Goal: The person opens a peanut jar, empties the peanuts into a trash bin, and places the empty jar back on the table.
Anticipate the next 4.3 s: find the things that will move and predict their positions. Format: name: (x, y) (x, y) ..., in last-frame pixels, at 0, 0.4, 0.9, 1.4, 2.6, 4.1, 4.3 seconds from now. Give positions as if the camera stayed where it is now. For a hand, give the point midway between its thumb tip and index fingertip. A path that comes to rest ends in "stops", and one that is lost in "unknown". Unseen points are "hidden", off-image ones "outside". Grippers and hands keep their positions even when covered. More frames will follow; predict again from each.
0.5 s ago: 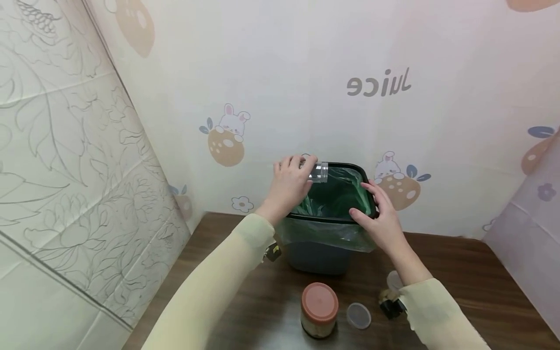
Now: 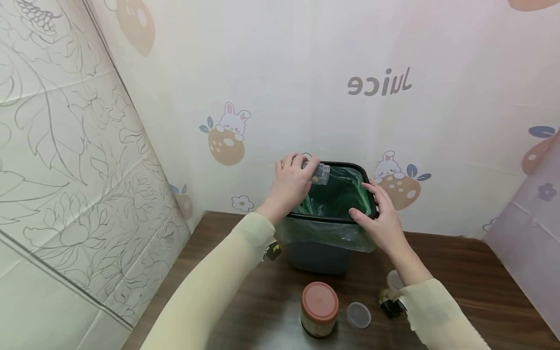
small clear plastic jar: (314, 172) (317, 174) (319, 176) (319, 177) (321, 183) (321, 189) (321, 189)
left hand: (325, 171) (327, 172) (328, 176) (329, 174) (331, 180) (333, 186) (333, 186)

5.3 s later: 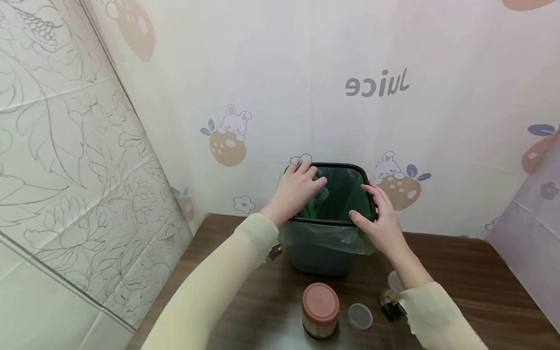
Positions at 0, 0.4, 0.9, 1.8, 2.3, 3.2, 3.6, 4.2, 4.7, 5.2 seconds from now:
small clear plastic jar: (317, 190) (318, 191) (318, 188) (317, 179) (310, 169) (293, 160) (268, 180) (260, 238) (266, 261) (267, 275)
left hand: (326, 186) (326, 186) (327, 184) (326, 176) (322, 166) (303, 157) (280, 177) (273, 237) (280, 261) (281, 276)

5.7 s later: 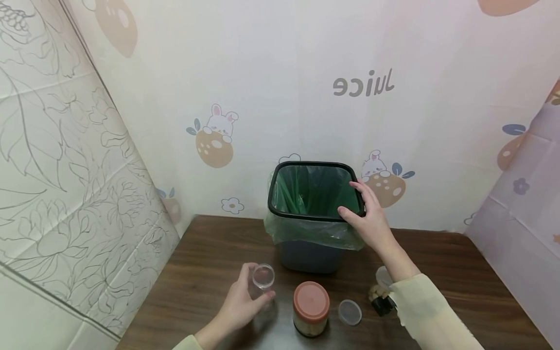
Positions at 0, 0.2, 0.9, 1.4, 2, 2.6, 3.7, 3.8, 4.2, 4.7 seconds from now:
left hand: (276, 283) (277, 284) (277, 287) (275, 287) (273, 288) (273, 288) (299, 290) (307, 295) (317, 305) (324, 308)

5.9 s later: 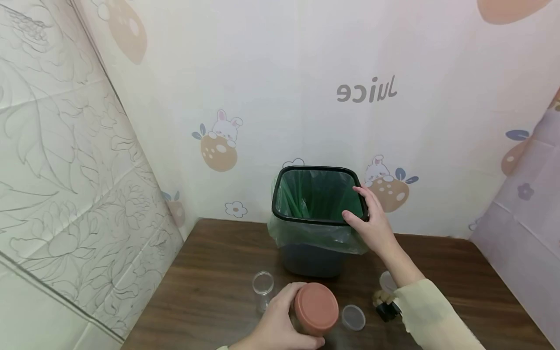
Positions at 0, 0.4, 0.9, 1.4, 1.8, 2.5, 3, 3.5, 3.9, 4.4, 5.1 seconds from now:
peanut jar with pink lid: (313, 313) (299, 284) (282, 259) (286, 258) (298, 269) (312, 280) (313, 282) (314, 286) (314, 288) (315, 290) (317, 292)
left hand: (329, 314) (316, 286) (298, 260) (297, 261) (309, 272) (324, 284) (323, 286) (324, 289) (324, 291) (324, 291) (327, 294)
right hand: (359, 199) (359, 198) (359, 196) (360, 213) (337, 252) (333, 267) (329, 274) (328, 279) (328, 280) (330, 281) (332, 290)

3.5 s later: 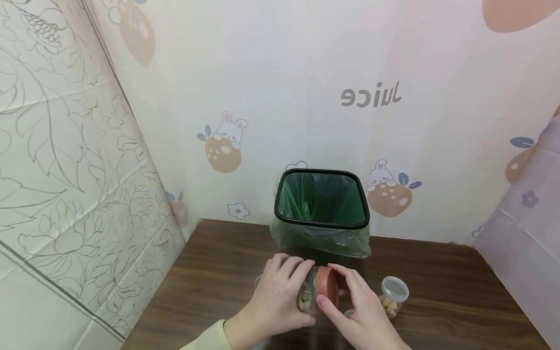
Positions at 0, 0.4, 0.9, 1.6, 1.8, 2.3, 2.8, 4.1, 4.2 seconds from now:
right hand: (330, 282) (331, 283) (333, 284) (334, 294) (333, 293) (333, 293) (335, 282) (330, 283) (330, 283)

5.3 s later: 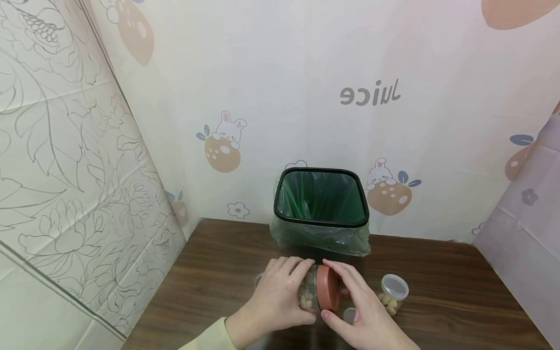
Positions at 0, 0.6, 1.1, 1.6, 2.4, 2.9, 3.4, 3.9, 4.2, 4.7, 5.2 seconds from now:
right hand: (330, 287) (332, 284) (340, 272) (339, 278) (336, 281) (332, 284) (333, 289) (333, 290) (333, 289) (333, 289) (331, 284)

